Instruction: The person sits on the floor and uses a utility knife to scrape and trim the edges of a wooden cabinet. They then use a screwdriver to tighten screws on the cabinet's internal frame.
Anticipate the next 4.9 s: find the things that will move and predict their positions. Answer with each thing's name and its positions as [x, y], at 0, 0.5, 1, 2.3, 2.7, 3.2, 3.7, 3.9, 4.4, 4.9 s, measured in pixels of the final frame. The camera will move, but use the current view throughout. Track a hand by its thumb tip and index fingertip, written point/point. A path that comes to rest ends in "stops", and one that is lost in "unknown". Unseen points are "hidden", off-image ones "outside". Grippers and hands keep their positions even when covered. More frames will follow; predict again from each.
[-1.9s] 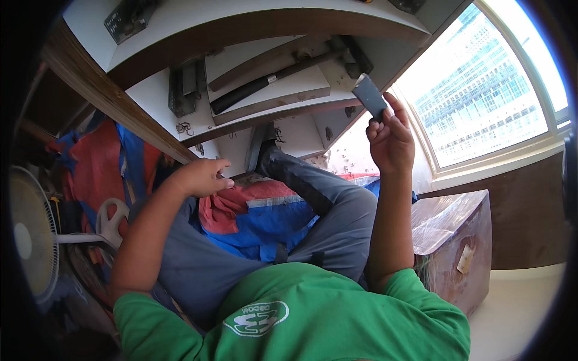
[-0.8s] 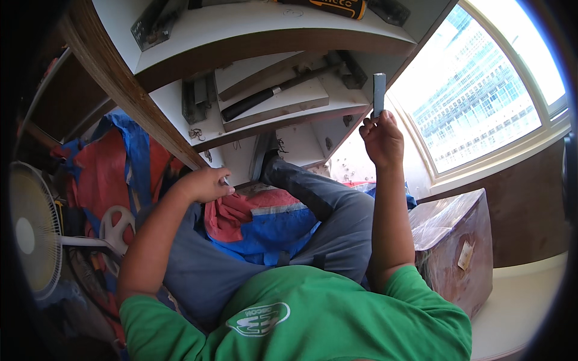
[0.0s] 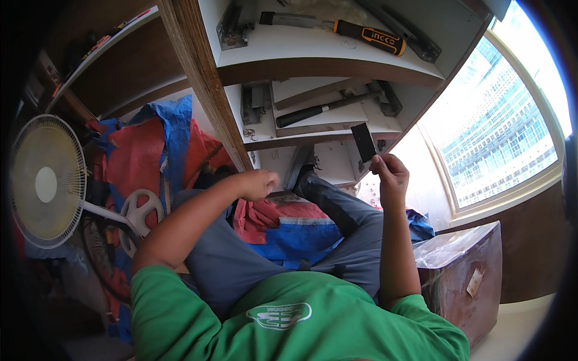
flat grey rectangular scraper blade: [364, 143] [306, 156] [293, 165] [323, 164] [323, 145] [238, 95] [223, 98] [218, 97] [228, 92] [256, 86]
left hand: [275, 193]/[277, 181] [305, 165]/[311, 152] [284, 166]/[298, 158] [320, 175]/[320, 165] [319, 157]/[325, 142] [229, 100]/[240, 90] [204, 94]/[223, 83] [199, 94]/[219, 84] [216, 86]/[227, 87] [246, 78]/[251, 82]
right hand: [376, 157]/[374, 161] [309, 188]/[310, 184] [329, 206]/[338, 201] [351, 173]/[349, 176] [347, 196]/[351, 199] stops

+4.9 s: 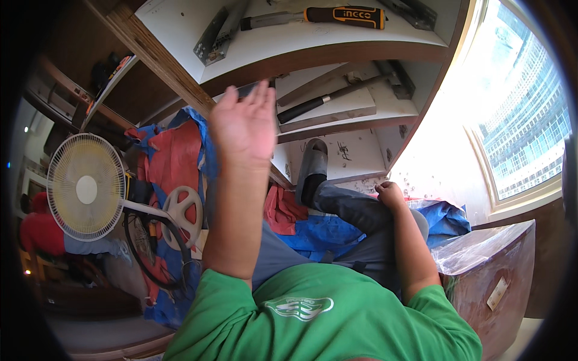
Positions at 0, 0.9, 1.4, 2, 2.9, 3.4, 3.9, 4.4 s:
flat grey rectangular scraper blade: [246, 90] [295, 74] [239, 91] [308, 74] [295, 146] [289, 144] [271, 116] [244, 96]
left hand: [229, 87]/[245, 87] [278, 64]/[286, 72] [223, 86]/[235, 85] [293, 63]/[298, 70] [285, 143]/[293, 137] [274, 127]/[278, 119] [240, 128]/[251, 131] [210, 131]/[216, 128]
right hand: [375, 186]/[378, 191] [373, 186]/[376, 190] [373, 186]/[376, 191] [373, 186]/[376, 190] [380, 166]/[380, 176] [291, 166]/[304, 128] [279, 119]/[275, 110] [254, 98]/[251, 87]

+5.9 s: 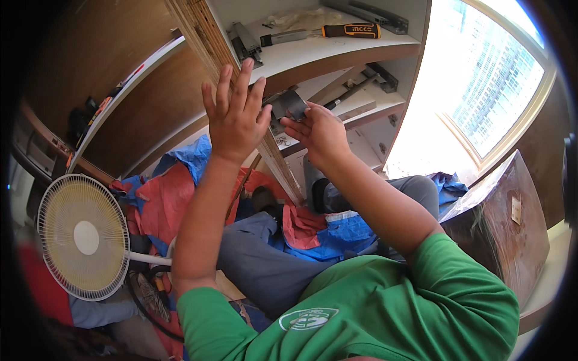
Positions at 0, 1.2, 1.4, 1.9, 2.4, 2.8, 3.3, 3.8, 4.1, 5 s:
flat grey rectangular scraper blade: [288, 106] [267, 99] [265, 98] [268, 98] [267, 99] [288, 91] [284, 91] [276, 93] [359, 66] [333, 72]
left hand: [260, 105]/[255, 86] [276, 25]/[268, 17] [273, 25]/[266, 19] [303, 39]/[306, 28] [313, 36]/[314, 22] [311, 36]/[309, 24] unknown
right hand: [307, 107]/[305, 99] [263, 99]/[259, 92] [258, 99]/[254, 91] [260, 105]/[264, 92] [266, 113]/[264, 92] [269, 114]/[274, 93] [272, 104]/[272, 92] [282, 94]/[285, 89] [352, 68]/[346, 60] [325, 69]/[330, 59]

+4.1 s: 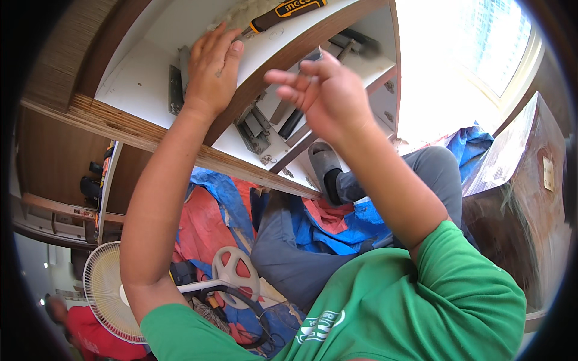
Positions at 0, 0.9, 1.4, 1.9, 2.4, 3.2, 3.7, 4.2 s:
flat grey rectangular scraper blade: [311, 58] [284, 77] [333, 41] [376, 15] [385, 11] hidden hidden [334, 76]
right hand: [302, 67]/[293, 56] [269, 82]/[279, 60] [309, 44]/[300, 43] [349, 16]/[345, 13] [371, 8]/[365, 9] [363, 17]/[364, 13] [362, 18]/[361, 20] [352, 71]/[338, 60]

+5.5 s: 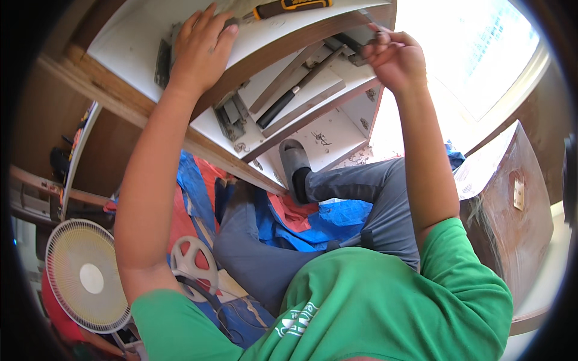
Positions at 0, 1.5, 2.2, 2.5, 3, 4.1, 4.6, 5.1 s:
flat grey rectangular scraper blade: [371, 23] [340, 41] [378, 31] [374, 27] hidden [356, 29] [332, 36] [370, 26]
left hand: [232, 29]/[228, 11] [229, 30]/[219, 13] [220, 32]/[218, 14] [218, 34]/[216, 17] unknown
right hand: [390, 32]/[375, 26] [366, 54]/[342, 38] [392, 36]/[375, 33] [399, 28]/[381, 23] [397, 19]/[383, 16] [358, 22]/[353, 19] [342, 27]/[332, 26] [374, 25]/[360, 20]

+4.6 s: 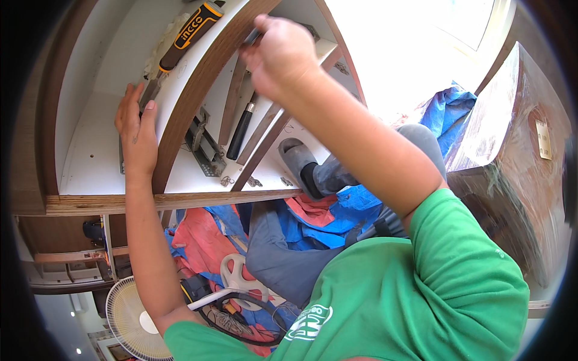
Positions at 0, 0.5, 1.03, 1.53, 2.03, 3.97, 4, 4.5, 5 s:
flat grey rectangular scraper blade: [254, 37] [286, 5] [256, 35] [225, 81] [275, 17] [360, 112] [358, 115] [348, 126] [337, 128]
left hand: [152, 102]/[141, 84] [152, 101]/[140, 83] [153, 100]/[140, 81] [152, 102]/[139, 83] [152, 105]/[139, 83] [328, 155]/[325, 156] [335, 153]/[330, 157] [334, 131]/[341, 131] [327, 132]/[337, 133]
right hand: [257, 23]/[250, 26] [287, 1]/[273, 3] [268, 18]/[254, 23] [239, 51]/[238, 56] [283, 4]/[270, 7] [370, 94]/[362, 103] [366, 97]/[359, 106] [349, 110]/[344, 115] [344, 118]/[342, 109]

